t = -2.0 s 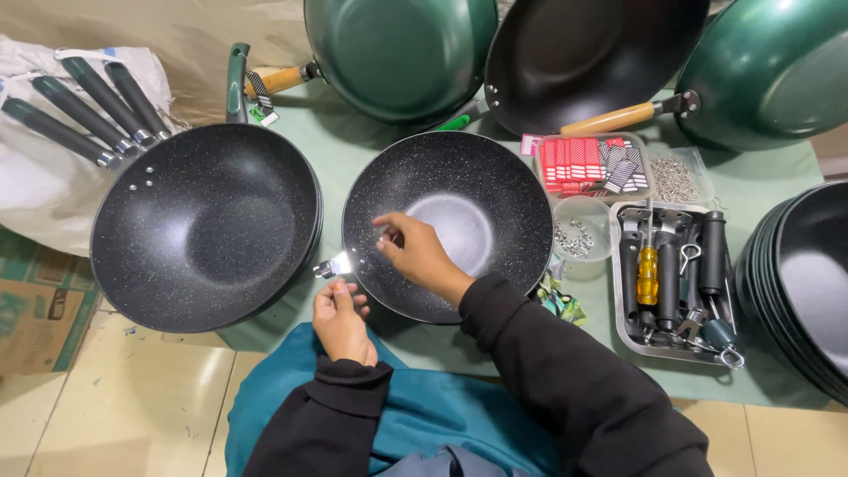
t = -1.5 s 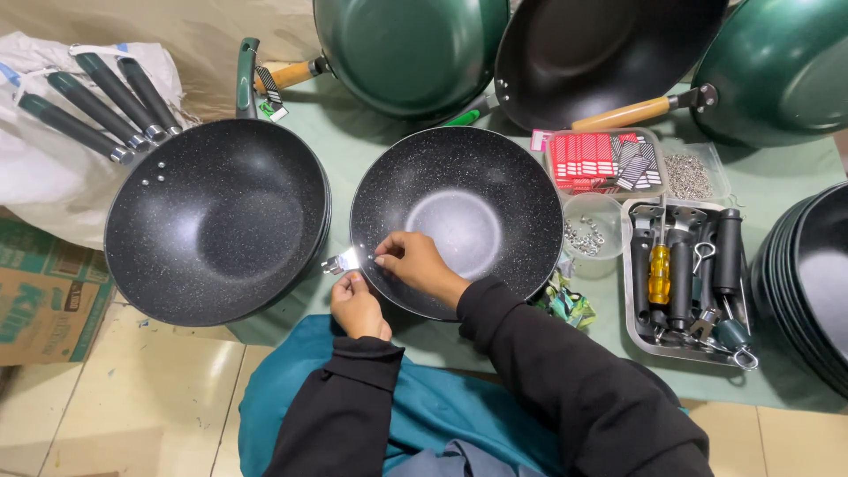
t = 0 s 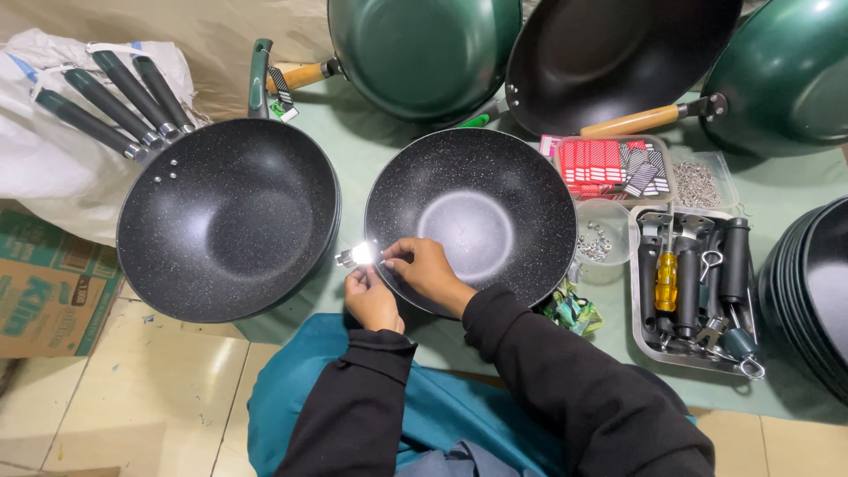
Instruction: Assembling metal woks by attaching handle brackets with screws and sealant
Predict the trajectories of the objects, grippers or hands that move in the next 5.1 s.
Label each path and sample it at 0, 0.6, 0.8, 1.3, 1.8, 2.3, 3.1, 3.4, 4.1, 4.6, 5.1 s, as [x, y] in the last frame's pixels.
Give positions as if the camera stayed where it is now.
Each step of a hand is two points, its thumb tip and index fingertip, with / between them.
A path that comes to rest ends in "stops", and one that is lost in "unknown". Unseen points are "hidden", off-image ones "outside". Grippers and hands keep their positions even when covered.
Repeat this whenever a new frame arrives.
right hand: [387, 263]/[384, 256] [385, 264]/[383, 257] [385, 264]/[383, 258] [385, 262]/[382, 259] [386, 261]/[383, 258] [385, 261]/[383, 258] [386, 263]/[383, 259] [386, 263]/[385, 258] [387, 263]/[382, 258] [394, 284]/[384, 263] [400, 293]/[387, 266]

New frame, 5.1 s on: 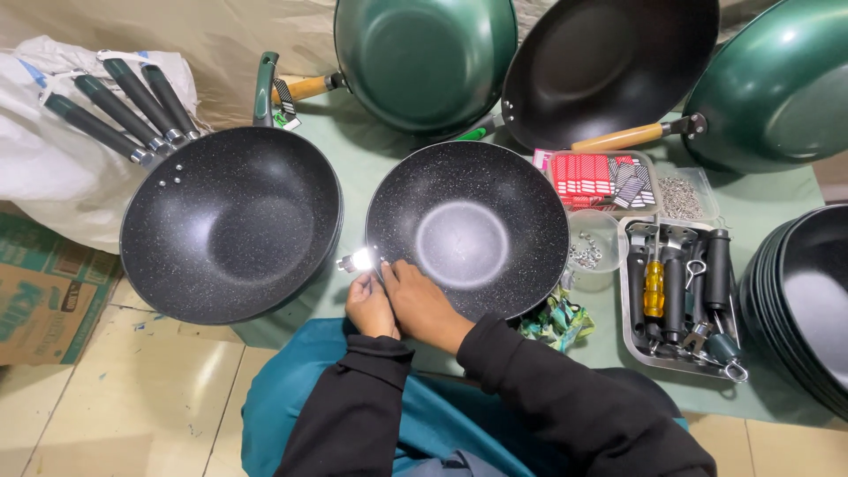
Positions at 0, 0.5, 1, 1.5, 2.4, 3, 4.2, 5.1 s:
green wok with speckled black interior and metal handle bracket: [466, 233] [464, 230] [467, 202] [500, 190] [498, 224] stops
left hand: [374, 276]/[374, 272] [371, 269]/[371, 266] [402, 221]/[392, 214] [580, 169]/[573, 165] [583, 207]/[584, 208] [589, 214]/[588, 205] [587, 209]/[580, 209] [584, 212]/[577, 211]
right hand: [398, 296]/[386, 269] [399, 289]/[381, 262] [426, 263]/[408, 216] [553, 228]/[557, 190] [580, 223]/[577, 214] [575, 226]/[571, 216] [570, 226]/[566, 216] [566, 228]/[562, 218]

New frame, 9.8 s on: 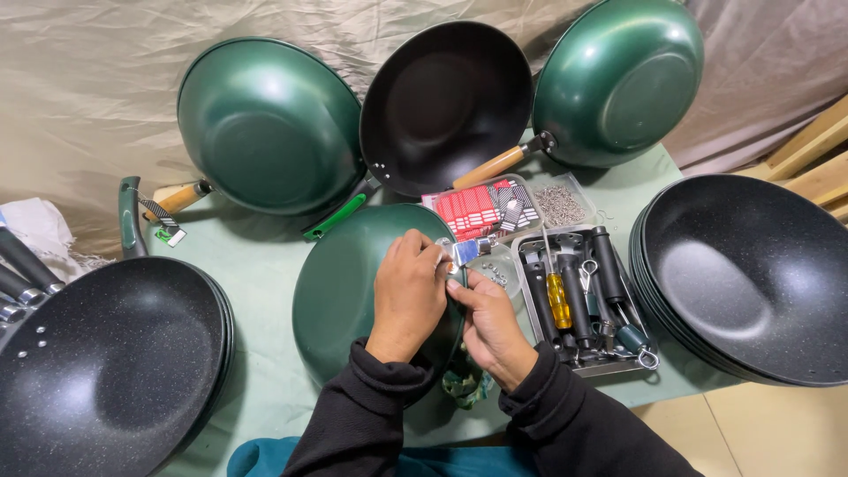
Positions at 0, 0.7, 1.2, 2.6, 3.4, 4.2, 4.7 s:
green wok with speckled black interior and metal handle bracket: [376, 295] [377, 295] [377, 296] [373, 297] [372, 297] [366, 302] [368, 259]
left hand: [446, 264]/[441, 267] [451, 265]/[442, 266] [450, 265]/[443, 267] [450, 265]/[445, 269] [450, 265]/[443, 269] [443, 277]/[438, 276] [338, 257]/[347, 253]
right hand: [447, 276]/[442, 269] [449, 281]/[444, 272] [448, 278]/[443, 270] [448, 282]/[444, 274] [450, 282]/[444, 274] [466, 258]/[454, 271] [450, 229]/[447, 241]

